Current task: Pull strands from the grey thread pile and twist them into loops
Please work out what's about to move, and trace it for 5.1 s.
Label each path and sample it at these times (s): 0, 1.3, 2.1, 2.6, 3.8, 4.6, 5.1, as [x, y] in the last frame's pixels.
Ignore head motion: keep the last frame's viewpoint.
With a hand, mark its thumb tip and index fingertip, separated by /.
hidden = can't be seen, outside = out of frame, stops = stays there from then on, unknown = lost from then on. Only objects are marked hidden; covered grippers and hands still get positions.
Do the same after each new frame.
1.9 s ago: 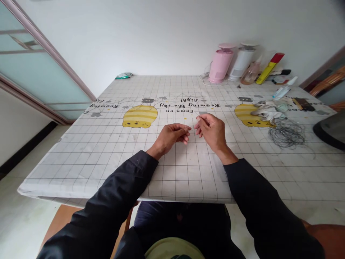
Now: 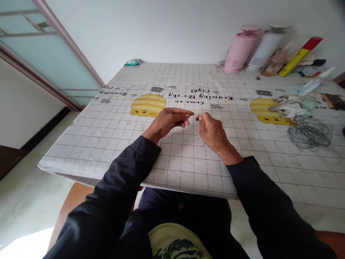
left hand: [192, 116]/[193, 115] [195, 122]/[197, 121] [190, 116]/[194, 112] [180, 92]/[185, 106] [188, 101]/[194, 115] [190, 107]/[192, 110] [197, 125]/[195, 134]
right hand: [201, 120]/[196, 121] [201, 120]/[197, 120] [204, 118]/[201, 116] [204, 116]/[203, 115] [203, 111]/[204, 117] [201, 113]/[203, 117] [201, 113]/[199, 112]

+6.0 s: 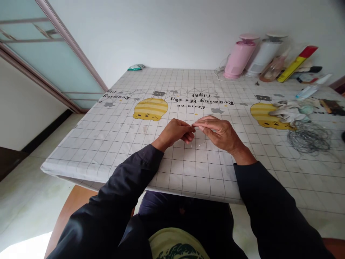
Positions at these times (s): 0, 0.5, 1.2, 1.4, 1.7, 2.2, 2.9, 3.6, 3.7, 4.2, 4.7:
thin grey thread strand: [194, 127] [195, 127] [196, 128] [196, 128] [196, 124] [195, 123] [195, 122] [197, 119] [198, 119] [198, 120] [193, 123]
left hand: [195, 129]/[195, 134] [196, 127]/[196, 132] [193, 126]/[194, 133] [193, 126]/[194, 133] [194, 124]/[193, 130] [193, 118]/[192, 121] [194, 114]/[196, 117] [193, 113]/[193, 116] [193, 115]/[194, 117] [196, 114]/[198, 115] [193, 114]/[193, 119]
right hand: [200, 128]/[191, 128] [203, 126]/[195, 127] [196, 127]/[199, 134] [197, 126]/[199, 134] [201, 120]/[200, 122] [196, 123]/[198, 127] [196, 124]/[193, 130] [202, 121]/[199, 124] [202, 121]/[198, 123] [200, 123]/[198, 126] [197, 126]/[193, 129]

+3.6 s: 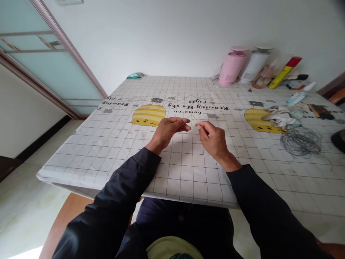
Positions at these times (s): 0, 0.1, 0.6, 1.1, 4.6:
thin grey thread strand: [194, 124] [194, 124] [194, 126] [190, 129] [324, 164]
left hand: [189, 119]/[190, 122] [189, 121]/[190, 123] [191, 120]/[194, 121] [189, 120]/[189, 125] [193, 136]/[191, 138]
right hand: [198, 126]/[195, 129] [198, 127]/[195, 128] [196, 128]/[194, 131] [193, 132]/[190, 134] [327, 164]/[323, 165]

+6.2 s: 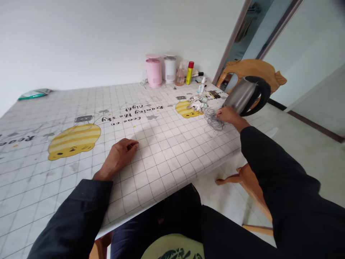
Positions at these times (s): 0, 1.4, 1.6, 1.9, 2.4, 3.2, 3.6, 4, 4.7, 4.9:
thin grey thread strand: [217, 114] [220, 113] [220, 110] [219, 106] [195, 103] [133, 132] [134, 131] [134, 133] [138, 132] [140, 134]
left hand: [137, 146]/[138, 146] [137, 146]/[139, 146] [137, 147]/[139, 146] [137, 147]/[139, 146] [139, 141]/[140, 144] [126, 135]/[129, 131] [127, 138]/[130, 131] [127, 138]/[132, 133] [131, 137]/[136, 133] [132, 139]/[140, 138]
right hand: [216, 117]/[217, 118] [219, 105]/[222, 106] unknown

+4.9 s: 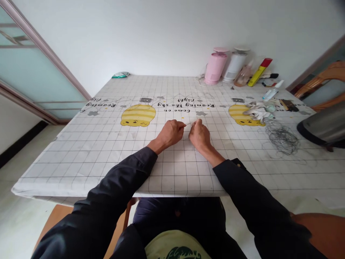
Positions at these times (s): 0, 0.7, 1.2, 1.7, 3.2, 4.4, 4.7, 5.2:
thin grey thread strand: [189, 125] [188, 124] [187, 124] [193, 123] [187, 119] [189, 118] [191, 119] [188, 123]
left hand: [181, 128]/[188, 129] [181, 125]/[187, 126] [181, 123]/[187, 125] [187, 127]/[189, 121] [184, 113]/[183, 118] [182, 115]/[180, 117] [184, 118]/[184, 121] [185, 125]/[184, 128]
right hand: [190, 122]/[193, 126] [191, 123]/[194, 126] [190, 127]/[189, 127] [196, 121]/[198, 121] [189, 123]/[190, 129] [198, 116]/[198, 121] [197, 116]/[198, 121] [194, 121]/[194, 121]

